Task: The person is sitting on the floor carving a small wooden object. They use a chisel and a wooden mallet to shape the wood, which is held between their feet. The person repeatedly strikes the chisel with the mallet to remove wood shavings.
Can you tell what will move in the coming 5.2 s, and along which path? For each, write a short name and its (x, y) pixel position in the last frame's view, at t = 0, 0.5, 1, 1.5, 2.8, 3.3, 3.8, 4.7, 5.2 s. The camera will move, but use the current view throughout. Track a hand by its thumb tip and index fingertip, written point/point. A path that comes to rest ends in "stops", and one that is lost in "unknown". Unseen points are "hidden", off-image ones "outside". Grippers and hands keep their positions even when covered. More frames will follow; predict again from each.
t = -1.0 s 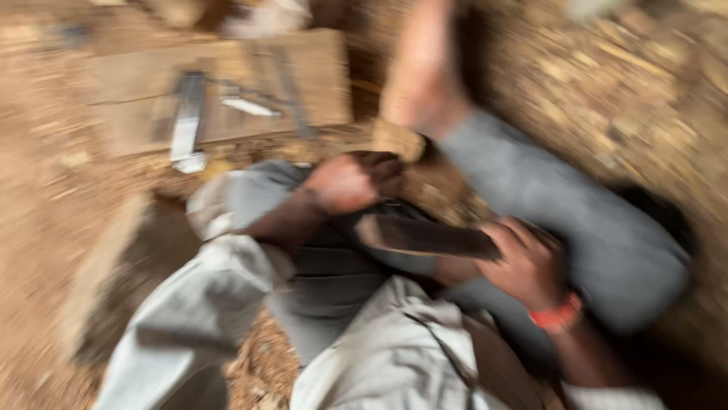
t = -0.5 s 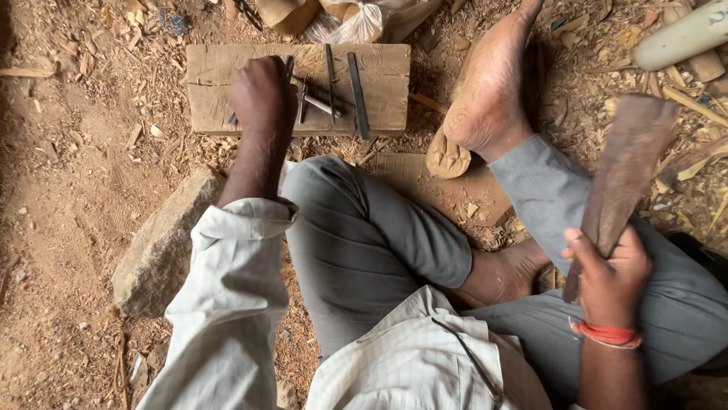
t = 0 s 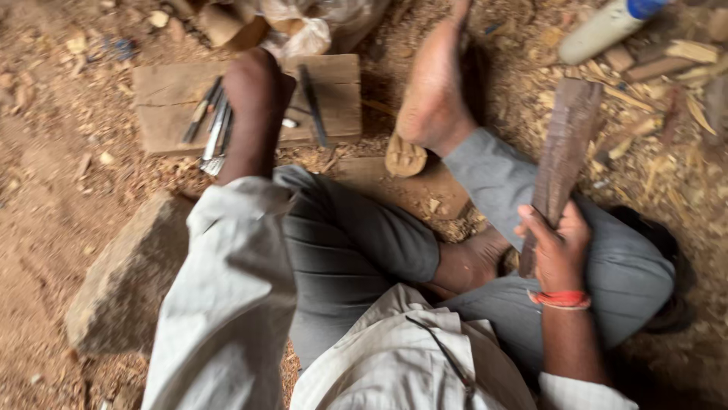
dark wooden mallet: (560, 171) (529, 176) (420, 265) (422, 241) (416, 249) (412, 271) (407, 237) (421, 243) (415, 260)
thin metal chisel: (353, 123) (420, 168) (419, 198) (413, 189) (409, 195) (412, 200) (409, 192) (413, 199) (416, 195)
left hand: (279, 71)/(267, 67) (408, 179)/(423, 168) (412, 207)/(423, 195) (412, 209)/(422, 199) (410, 200)/(423, 192) (412, 207)/(419, 199) (410, 206)/(413, 200) (406, 205)/(423, 197) (410, 207)/(422, 195)
right hand: (524, 209)/(535, 204) (501, 224)/(527, 220) (457, 265)/(473, 244) (470, 252)/(473, 225) (445, 255)/(463, 234) (439, 260)/(460, 235) (438, 252)/(456, 230) (446, 245)/(462, 229) (437, 255)/(461, 232)

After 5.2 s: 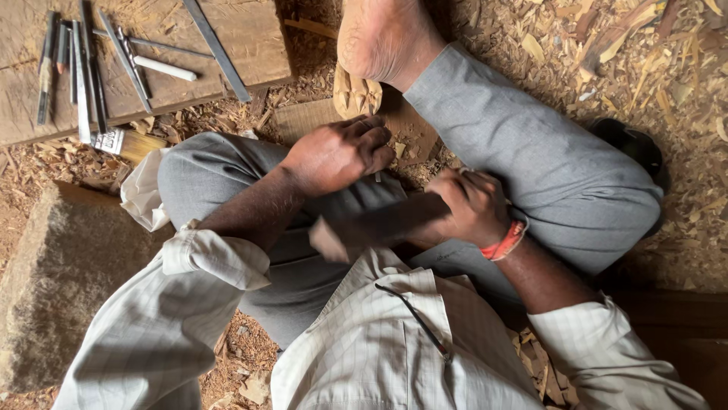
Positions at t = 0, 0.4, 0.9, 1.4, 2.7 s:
dark wooden mallet: (387, 224) (380, 187) (378, 185) (448, 141) (520, 89)
thin metal chisel: (375, 148) (369, 135) (364, 133) (308, 95) hidden
left hand: (371, 164)/(382, 148) (374, 163)/(378, 151) (371, 162)/(373, 149) (309, 81)/(310, 59) (201, 42)/(177, 44)
right hand: (410, 213)/(432, 184) (415, 196)/(430, 176) (413, 199)/(430, 178) (443, 173)/(459, 158) (491, 125)/(493, 92)

